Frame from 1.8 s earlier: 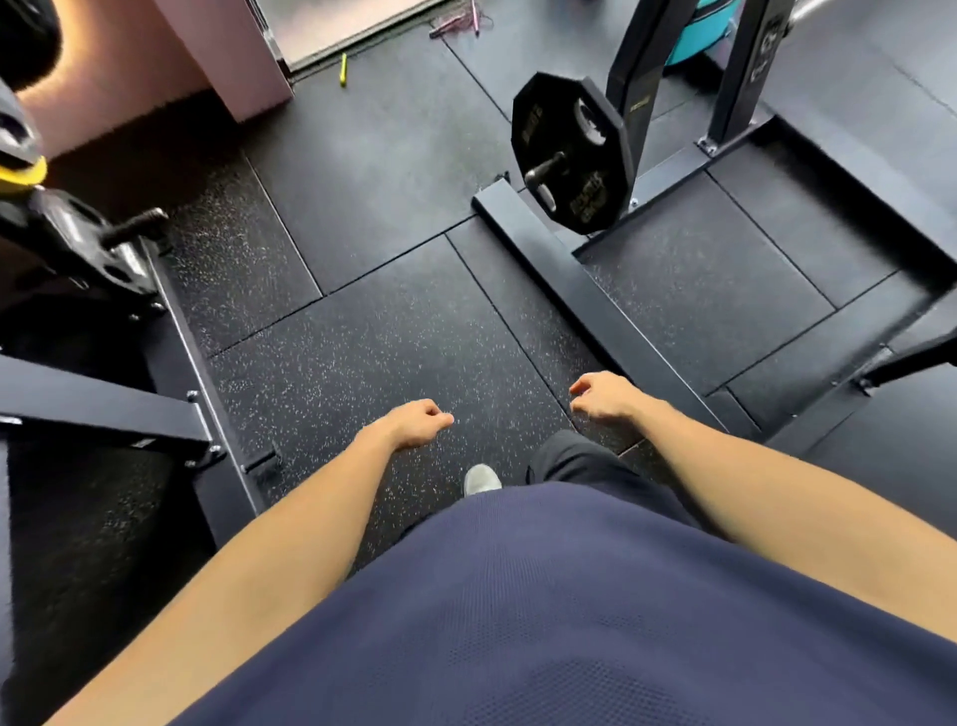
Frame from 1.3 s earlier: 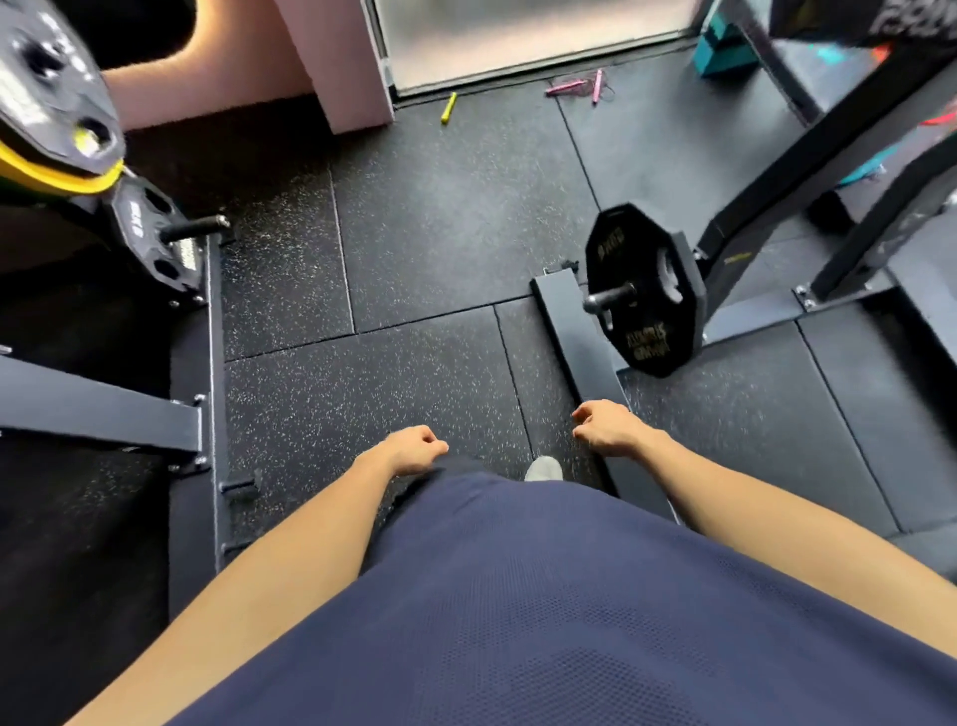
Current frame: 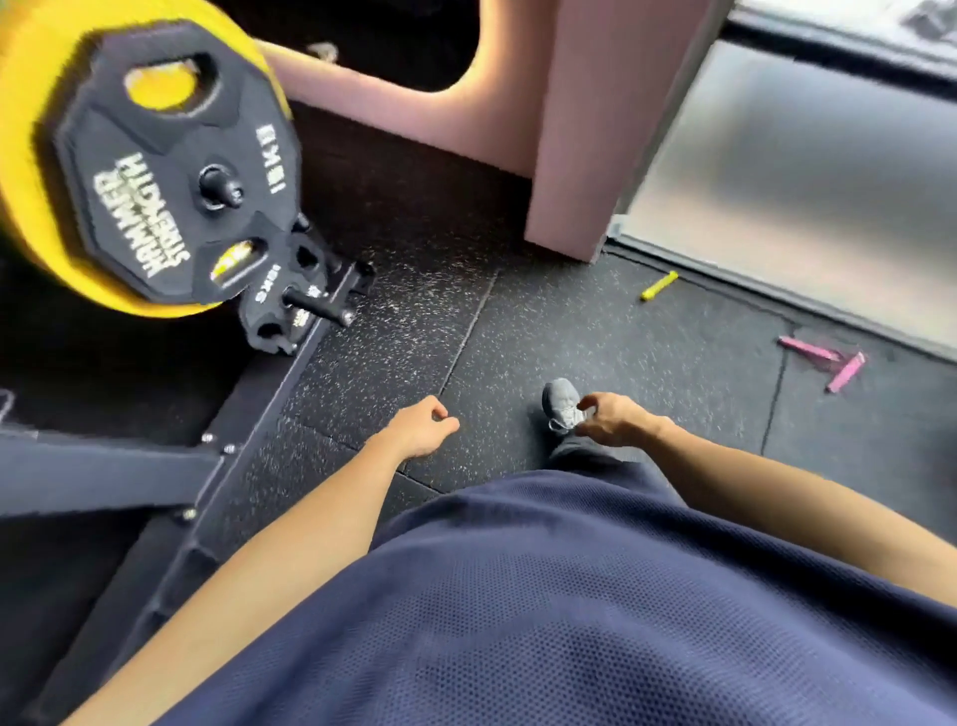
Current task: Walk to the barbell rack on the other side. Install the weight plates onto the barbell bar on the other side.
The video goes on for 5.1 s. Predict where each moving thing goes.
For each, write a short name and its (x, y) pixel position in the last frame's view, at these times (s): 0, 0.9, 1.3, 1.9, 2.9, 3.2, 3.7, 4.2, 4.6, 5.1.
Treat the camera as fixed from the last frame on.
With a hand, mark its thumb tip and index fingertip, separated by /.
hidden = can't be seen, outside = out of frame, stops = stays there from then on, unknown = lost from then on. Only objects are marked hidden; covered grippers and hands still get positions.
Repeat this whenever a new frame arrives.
left hand: (458, 416)/(445, 416) (308, 295)/(276, 312) outside unknown
right hand: (578, 418)/(580, 403) (407, 215)/(376, 190) outside unknown

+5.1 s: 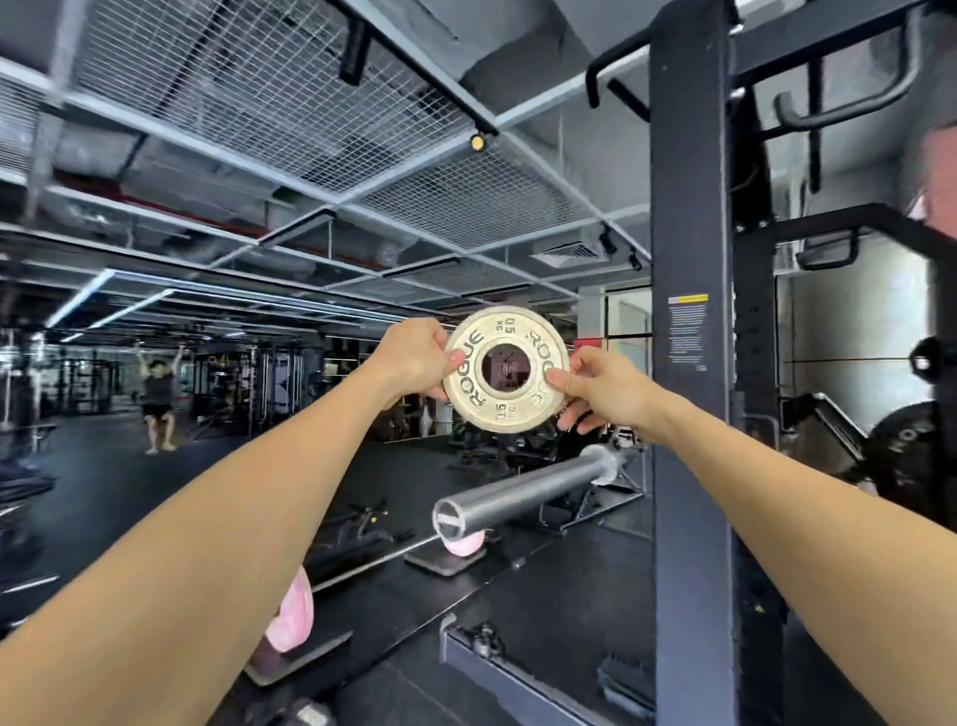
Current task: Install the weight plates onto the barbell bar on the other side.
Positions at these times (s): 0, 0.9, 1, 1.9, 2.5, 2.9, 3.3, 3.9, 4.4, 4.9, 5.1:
small cream Rogue weight plate: (507, 368) (470, 375) (477, 380) (466, 495) (471, 516) (497, 509) (541, 490) (592, 471) (607, 465) stops
left hand: (460, 353)/(449, 359) (440, 366)/(434, 368) (446, 370)/(439, 372) (430, 477)/(428, 478) (434, 507)/(430, 494) (454, 501)/(463, 479) (501, 485)/(514, 465) (556, 465)/(565, 451) (573, 463)/(582, 450) (551, 474)/(551, 458) (519, 488)/(520, 468)
right hand: (549, 372)/(564, 378) (493, 377)/(508, 383) (496, 381)/(512, 387) (471, 504)/(495, 515) (481, 531)/(493, 535) (513, 524)/(521, 526) (555, 502)/(561, 508) (607, 479)/(614, 484) (620, 471)/(627, 476) (609, 500)/(637, 491) (573, 518)/(598, 500)

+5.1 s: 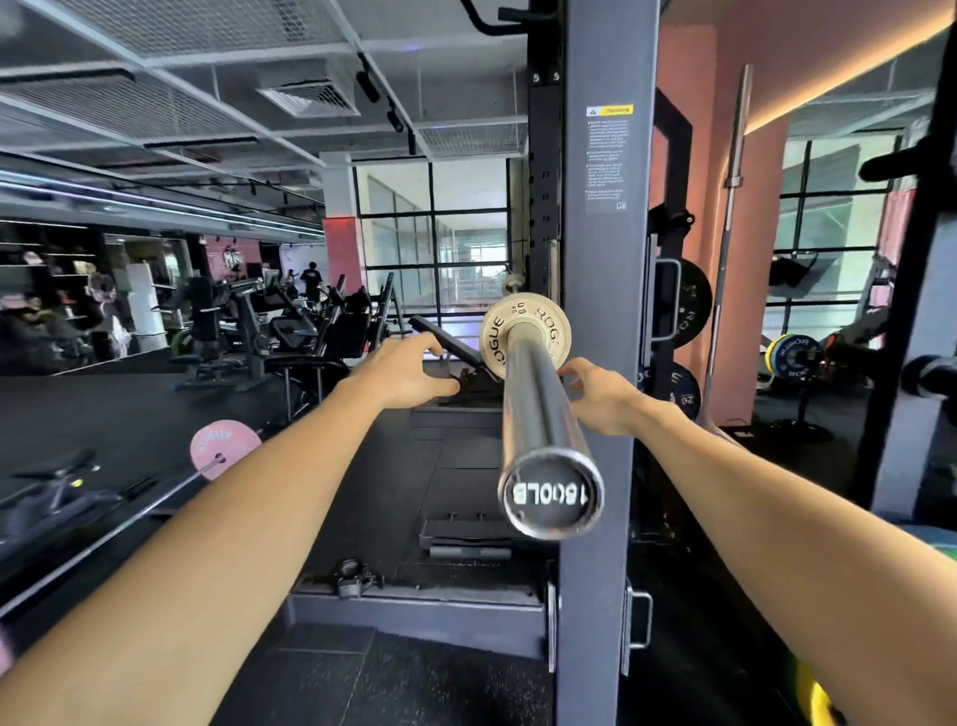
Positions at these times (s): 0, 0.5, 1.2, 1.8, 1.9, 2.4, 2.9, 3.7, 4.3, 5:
black barbell collar clamp: (353, 576) (353, 576) (353, 576) (353, 576) (353, 576) (359, 577) (352, 570) (285, 512) (278, 490) (345, 507)
left hand: (458, 389)/(439, 360) (280, 499)/(257, 453) (84, 503)/(90, 457) (276, 508)/(272, 488) (298, 524)/(296, 506) (348, 591)/(348, 579) (330, 562)/(336, 562) (232, 487)/(245, 508) (204, 433)/(248, 531) (266, 474)/(293, 581)
right hand: (543, 411)/(556, 381) (399, 516)/(424, 454) (221, 475)/(267, 425) (330, 510)/(349, 485) (345, 526)/(361, 504) (379, 581)/(385, 578) (372, 558)/(375, 564) (305, 489)/(317, 502) (302, 454)/(325, 478) (405, 440)/(436, 508)

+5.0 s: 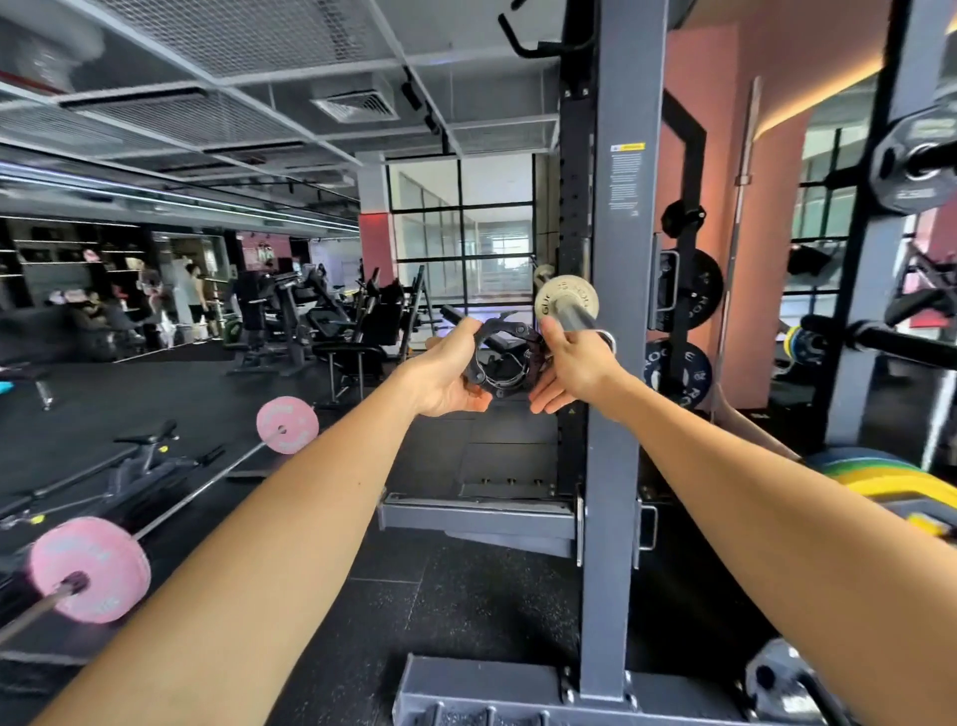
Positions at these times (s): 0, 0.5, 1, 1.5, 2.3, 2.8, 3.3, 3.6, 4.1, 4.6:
black barbell collar clamp: (505, 359) (608, 353) (593, 350) (589, 339) (572, 312) (567, 309) stops
left hand: (491, 333)/(505, 367) (592, 315)/(609, 356) (573, 316)/(578, 346) (570, 316)/(581, 345) (557, 303)/(563, 320) (555, 302)/(558, 310) (555, 302)/(559, 307) (559, 300)/(561, 305) (580, 275)/(582, 300) (565, 282)/(566, 308)
right hand: (542, 320)/(543, 360) (651, 310)/(646, 357) (631, 312)/(627, 357) (626, 317)/(619, 345) (594, 302)/(590, 316) (586, 298)/(587, 311) (586, 291)/(575, 293) (595, 293)/(568, 285) (583, 304)/(577, 301) (580, 302)/(581, 307)

